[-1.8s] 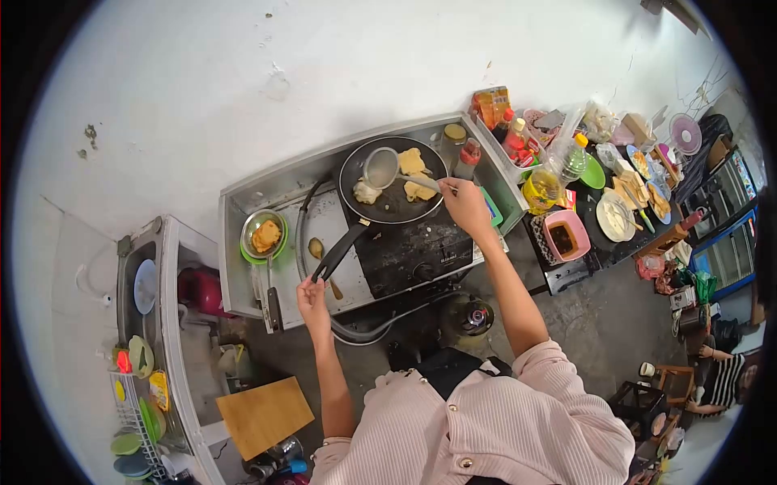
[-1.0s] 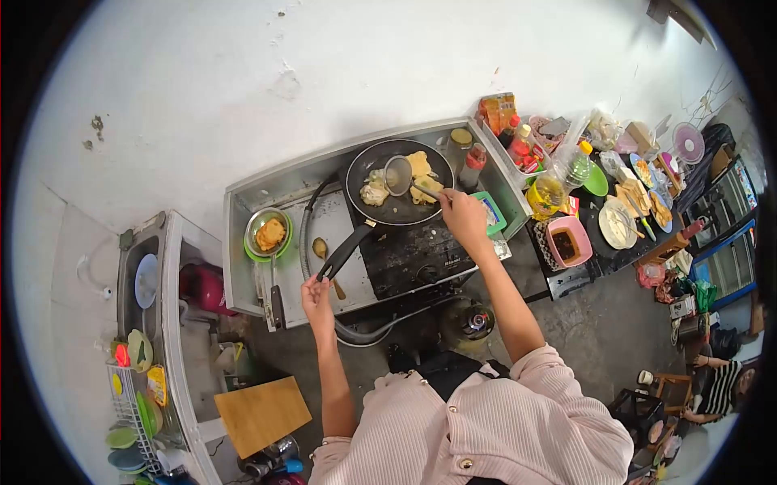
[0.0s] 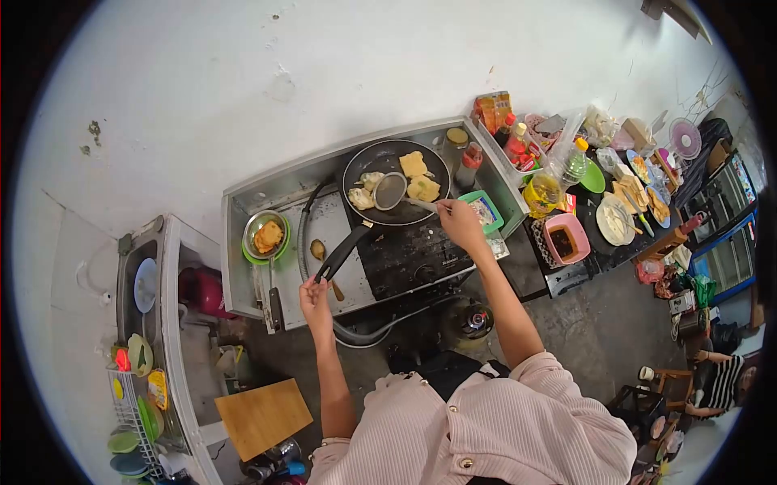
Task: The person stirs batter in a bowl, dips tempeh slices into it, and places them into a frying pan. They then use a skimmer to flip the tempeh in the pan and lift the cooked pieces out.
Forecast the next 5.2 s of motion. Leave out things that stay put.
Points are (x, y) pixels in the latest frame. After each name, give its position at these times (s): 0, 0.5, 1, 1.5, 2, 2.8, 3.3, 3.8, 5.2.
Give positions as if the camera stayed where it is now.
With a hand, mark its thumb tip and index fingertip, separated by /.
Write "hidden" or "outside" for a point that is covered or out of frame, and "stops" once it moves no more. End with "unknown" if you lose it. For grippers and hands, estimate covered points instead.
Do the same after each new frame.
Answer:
metal mesh skimmer: (404, 198) (407, 195) (401, 174) (390, 169) (404, 179) (411, 177) (429, 181) (428, 176) (392, 182)
battered tempeh slice: (361, 198) (361, 194) (369, 188) (369, 188) (376, 210) (392, 210) (400, 215) (390, 209) (361, 198)
pale rounded battered tempeh slice: (371, 181) (373, 178) (384, 168) (389, 174) stops
right hand: (440, 205)/(439, 207) (441, 207)/(439, 208) (432, 197)/(434, 196) (433, 180)/(432, 176) (448, 172)/(452, 173) (462, 166)/(461, 165) (469, 160)/(471, 163) (476, 160)/(480, 164) (432, 182)/(435, 180)

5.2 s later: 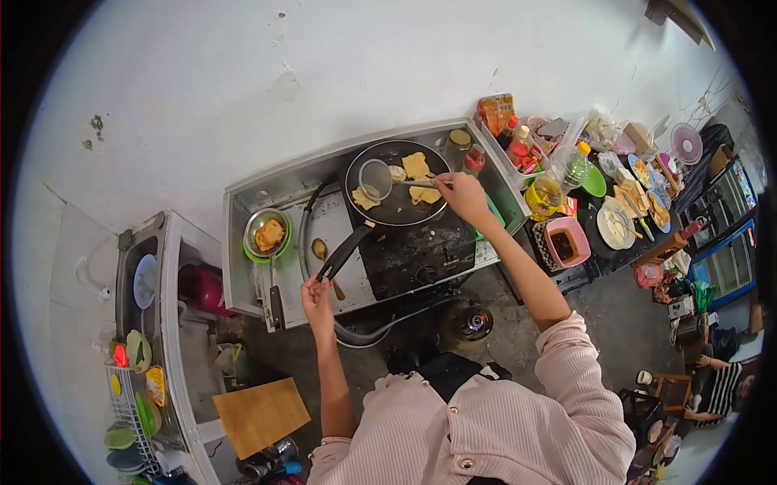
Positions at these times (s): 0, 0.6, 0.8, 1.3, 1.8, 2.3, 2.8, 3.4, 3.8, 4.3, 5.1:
metal mesh skimmer: (396, 182) (388, 190) (401, 198) (390, 185) (433, 194) (444, 168) (407, 166) (400, 164) (404, 168) (420, 180) (422, 156)
rectangular battered tempeh slice: (415, 165) (415, 165) (415, 165) (415, 165) (415, 165) (406, 156) (404, 156) (404, 156) (404, 156) (404, 156) (399, 160)
battered tempeh slice: (364, 198) (371, 199) (370, 195) (373, 198) (412, 210) (410, 209) (410, 209) (410, 209) (410, 209) (410, 209) (422, 199)
pale rounded battered tempeh slice: (395, 173) (395, 173) (395, 173) (395, 173) (395, 173) (395, 173) (382, 178) (377, 192) (381, 204) stops
right hand: (435, 183)/(438, 181) (428, 200)/(430, 198) (441, 208)/(443, 203) (425, 198)/(425, 193) (475, 205)/(474, 199) (473, 178)/(476, 176) (432, 173)/(435, 170) (430, 169)/(432, 168) (441, 158)/(446, 158) (461, 171)/(465, 173) (440, 166)/(443, 165)

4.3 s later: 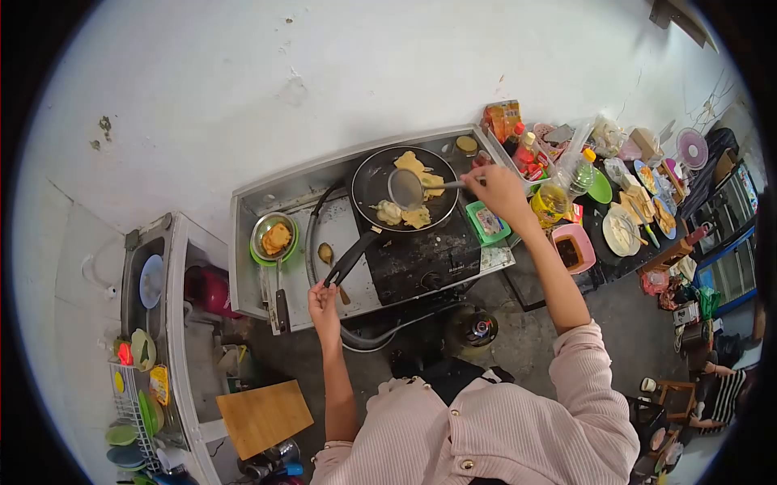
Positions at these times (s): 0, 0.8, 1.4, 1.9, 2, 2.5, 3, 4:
metal mesh skimmer: (426, 187) (428, 163) (405, 185) (415, 185) (423, 184) (433, 198) (430, 191) (435, 199)
rectangular battered tempeh slice: (409, 162) (405, 167) (384, 181) stops
battered tempeh slice: (415, 216) (427, 206) (432, 201) stops
pale rounded battered tempeh slice: (388, 212) (388, 212) (388, 212) (408, 219) (412, 219) (416, 223) (406, 214) (394, 219)
right hand: (466, 178)/(470, 180) (445, 173)/(448, 172) (450, 191)/(451, 187) (458, 168)/(460, 169) (466, 169)/(469, 169) (478, 189)/(481, 189) (474, 198)/(476, 195) (482, 200)/(484, 202)

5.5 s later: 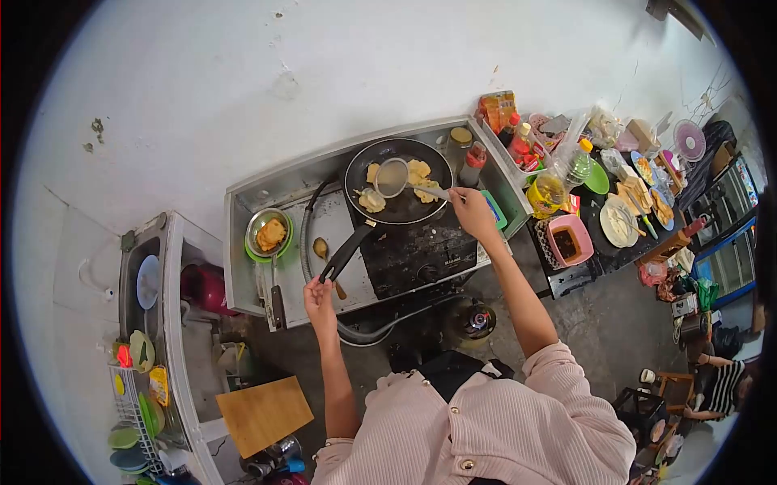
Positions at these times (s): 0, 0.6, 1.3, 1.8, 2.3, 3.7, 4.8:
metal mesh skimmer: (409, 184) (392, 183) (406, 174) (421, 173) (430, 180) (414, 187) (411, 189)
pale rounded battered tempeh slice: (371, 200) (377, 199) (390, 205) (391, 205) (391, 210) (374, 200) (369, 196)
right hand: (452, 192)/(450, 194) (433, 193)/(433, 194) (450, 180)/(449, 174) (468, 174)/(470, 173) (475, 168)/(480, 173) (447, 190)/(446, 195) (438, 198)/(439, 204)

